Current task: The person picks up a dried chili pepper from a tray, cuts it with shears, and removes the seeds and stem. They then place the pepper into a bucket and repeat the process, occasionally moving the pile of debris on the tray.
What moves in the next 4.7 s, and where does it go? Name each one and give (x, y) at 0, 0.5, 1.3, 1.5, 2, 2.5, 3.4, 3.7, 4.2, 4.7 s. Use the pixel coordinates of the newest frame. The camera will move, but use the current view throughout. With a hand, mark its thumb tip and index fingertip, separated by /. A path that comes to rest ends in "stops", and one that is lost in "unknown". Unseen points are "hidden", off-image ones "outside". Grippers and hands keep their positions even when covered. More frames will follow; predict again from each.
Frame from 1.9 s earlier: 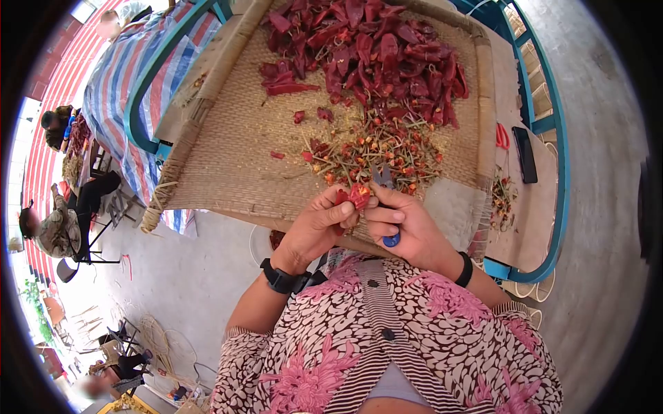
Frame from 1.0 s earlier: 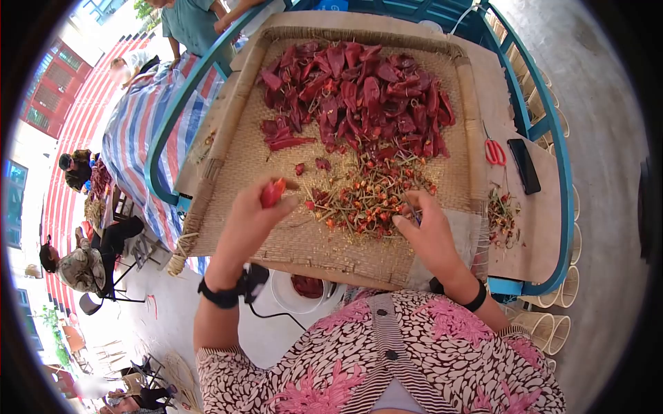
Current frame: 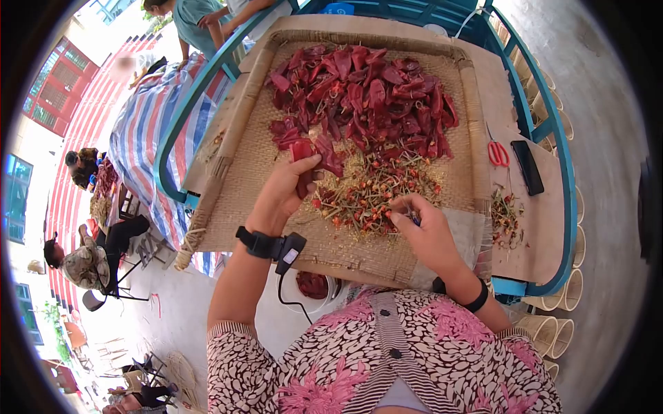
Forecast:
small blue-handled shears: (411, 216) (386, 226) (375, 256) (387, 258) (409, 254) (396, 265) (384, 260) (382, 258) (382, 258) (390, 255)
handful of dried red chili peppers: (314, 156) (319, 209) (342, 262) (353, 254) (351, 259) (335, 259) (341, 261) (341, 263) (341, 258) (365, 259)
left hand: (318, 157)/(317, 156) (321, 211)/(325, 202) (348, 260)/(350, 230) (371, 268)/(372, 255) (372, 261)/(373, 256) (358, 257)/(354, 255) (353, 257)/(349, 250) (360, 259)/(352, 251) (362, 262)/(360, 256) (377, 253)/(374, 247)
right hand: (396, 216)/(396, 208) (360, 233)/(365, 224) (373, 261)/(372, 248) (386, 259)/(386, 249) (400, 261)/(404, 240) (393, 279)/(392, 254) (383, 271)/(384, 255) (378, 267)/(375, 257) (388, 269)/(385, 250) (394, 255)/(390, 258)

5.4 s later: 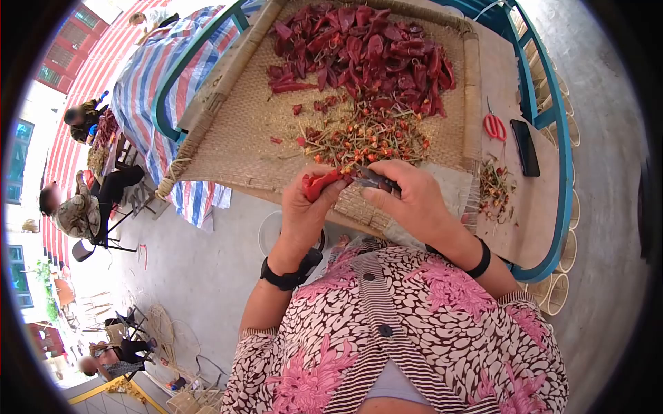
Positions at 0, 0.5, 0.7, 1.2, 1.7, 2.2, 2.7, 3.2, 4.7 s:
small blue-handled shears: (375, 181) (373, 182) (373, 186) (370, 189) (361, 192) (341, 192) (350, 198) hidden (338, 164)
handful of dried red chili peppers: (321, 183) (328, 192) (326, 197) (326, 194) (319, 198) (303, 193) (302, 180) (316, 176) (299, 174)
left hand: (341, 184)/(338, 176) (336, 190)/(336, 174) (334, 195)/(335, 175) (336, 192)/(335, 176) (327, 195)/(325, 182) (314, 193)/(311, 187) (318, 189)/(312, 174) (325, 168)/(313, 146) (312, 174)/(312, 159)
right hand: (368, 195)/(370, 170) (363, 197)/(368, 173) (362, 200)/(364, 183) (362, 202)/(364, 175) (353, 203)/(356, 183) (334, 204)/(337, 183) (337, 177)/(327, 182) (335, 165)/(330, 166) (334, 179)/(335, 152)

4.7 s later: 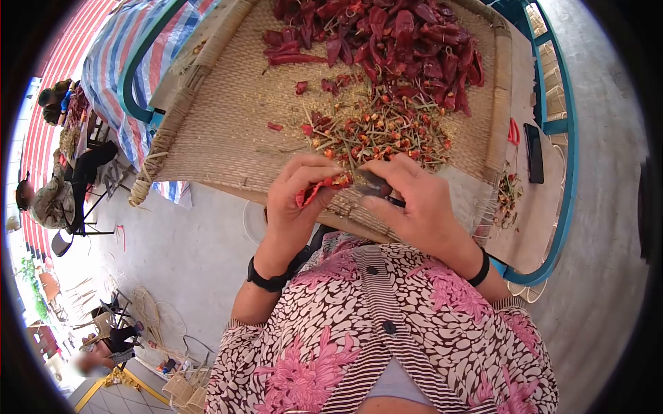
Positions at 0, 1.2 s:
small blue-handled shears: (374, 184) (405, 163)
handful of dried red chili peppers: (319, 188) (236, 223)
left hand: (334, 188)/(338, 173) (249, 224)/(246, 211)
right hand: (368, 204)/(370, 168) (393, 168)/(399, 145)

